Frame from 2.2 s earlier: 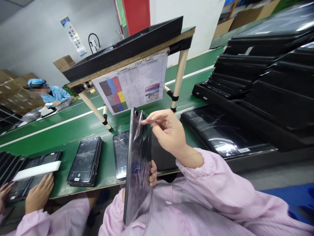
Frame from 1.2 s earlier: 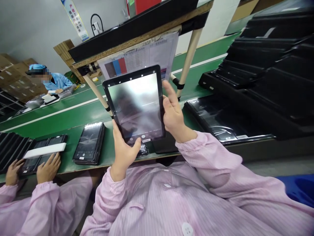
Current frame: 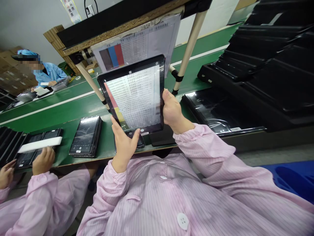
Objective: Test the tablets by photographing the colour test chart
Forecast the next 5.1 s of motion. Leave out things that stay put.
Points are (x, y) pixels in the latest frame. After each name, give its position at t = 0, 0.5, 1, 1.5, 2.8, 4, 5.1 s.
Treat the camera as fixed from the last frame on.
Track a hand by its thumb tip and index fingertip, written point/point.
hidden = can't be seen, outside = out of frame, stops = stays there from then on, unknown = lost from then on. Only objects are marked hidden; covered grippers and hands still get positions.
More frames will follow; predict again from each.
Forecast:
black tablet with protective film: (133, 98) (133, 98) (134, 98) (133, 98) (162, 117) (161, 131) (161, 131)
black tablet with protective film: (139, 142) (139, 142) (139, 142) (139, 142) (139, 142) (124, 116) (135, 97)
left hand: (140, 129)/(111, 115) (142, 132)/(110, 116) (144, 131)/(111, 117) (145, 130)/(110, 118) (152, 125)/(144, 118) (118, 128)/(106, 123) (145, 127)/(110, 110)
right hand: (165, 87)/(148, 91) (166, 87)/(149, 89) (166, 88)/(148, 89) (166, 87)/(148, 89) (177, 101)/(176, 97) (147, 112)/(142, 109) (161, 102)/(147, 106)

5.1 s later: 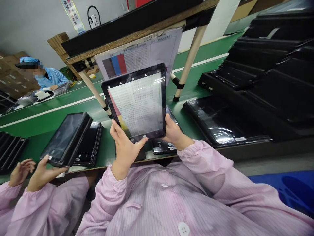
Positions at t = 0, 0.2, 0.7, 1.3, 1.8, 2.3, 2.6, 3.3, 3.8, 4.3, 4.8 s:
black tablet with protective film: (137, 106) (137, 106) (135, 109) (128, 124) (132, 131) (130, 140) (132, 142) (129, 141) stops
left hand: (147, 136)/(111, 118) (145, 137)/(112, 119) (136, 141)/(111, 128) (108, 134)/(108, 123) (113, 138)/(110, 130) (115, 136)/(116, 133) (115, 138)/(115, 134) (115, 138)/(113, 134) (116, 143)/(115, 138) (123, 140)/(123, 135) (131, 141)/(133, 137)
right hand: (163, 111)/(149, 115) (163, 113)/(149, 116) (160, 120)/(148, 122) (162, 125)/(145, 115) (147, 122)/(144, 102) (172, 122)/(163, 117) (150, 129)/(146, 115) (155, 117)/(155, 104) (165, 129)/(161, 128) (180, 127)/(174, 128) (183, 126)/(176, 127)

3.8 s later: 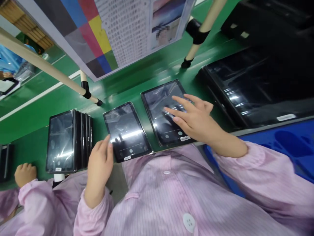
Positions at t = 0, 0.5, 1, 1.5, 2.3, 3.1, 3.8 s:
black tablet with protective film: (166, 113) (166, 113) (166, 113) (172, 113) (125, 131) (291, 74) (277, 77)
black tablet with protective film: (127, 132) (125, 131) (125, 131) (125, 131) (128, 137) (278, 85) hidden
left hand: (110, 144)/(108, 135) (118, 139)/(117, 130) (129, 137)/(130, 130) (161, 135)/(152, 120) (106, 142)/(101, 135) (286, 93)/(237, 72) (244, 107)/(210, 95)
right hand: (173, 115)/(166, 112) (196, 110)/(185, 110) (200, 108)/(187, 107) (199, 103)/(192, 93) (135, 125)/(137, 112) outside outside

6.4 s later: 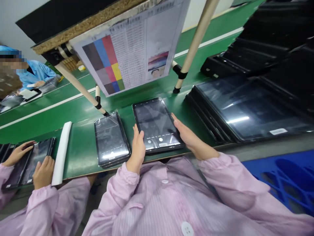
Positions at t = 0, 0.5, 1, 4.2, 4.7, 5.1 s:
black tablet with protective film: (156, 125) (141, 110) (128, 102) (158, 129) stops
black tablet with protective film: (111, 138) (111, 138) (111, 138) (120, 124) (129, 111) (127, 109)
left hand: (129, 140)/(129, 133) (66, 161)/(66, 155) (145, 145)/(102, 127) (108, 152)/(88, 137) (141, 143)/(104, 131) (143, 144)/(103, 132)
right hand: (173, 120)/(167, 114) (181, 124)/(173, 95) (168, 110)/(146, 110) unknown

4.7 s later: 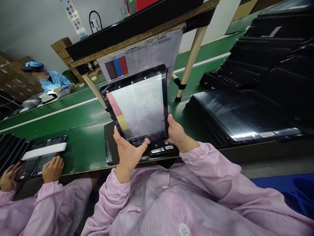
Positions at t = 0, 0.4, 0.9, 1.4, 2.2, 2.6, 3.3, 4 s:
black tablet with protective film: (162, 146) (162, 146) (162, 146) (162, 146) (162, 146) (162, 146) (162, 146) (162, 125)
black tablet with protective film: (137, 109) (136, 108) (136, 122) (129, 130) (122, 136) stops
left hand: (145, 139)/(115, 125) (148, 140)/(114, 126) (115, 135)/(112, 125) (110, 141)/(109, 136) (116, 141)/(117, 135) (118, 140)/(121, 135) (134, 138)/(134, 129) (154, 139)/(148, 127)
right hand: (163, 112)/(150, 117) (165, 111)/(146, 116) (169, 114)/(156, 93) (146, 116)/(146, 95) (162, 124)/(159, 124) (161, 123)/(156, 126) (180, 122)/(171, 125) (181, 116)/(175, 114)

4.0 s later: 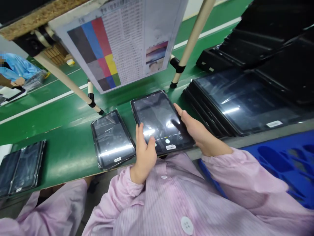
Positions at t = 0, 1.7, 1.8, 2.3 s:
black tablet with protective film: (161, 123) (265, 91) (266, 94) (268, 94)
left hand: (150, 137)/(142, 124) (307, 108)/(224, 92) (302, 111)/(223, 96) (301, 123)/(227, 93)
right hand: (180, 108)/(171, 104) outside/(274, 77) outside/(268, 80) (312, 68)/(269, 81)

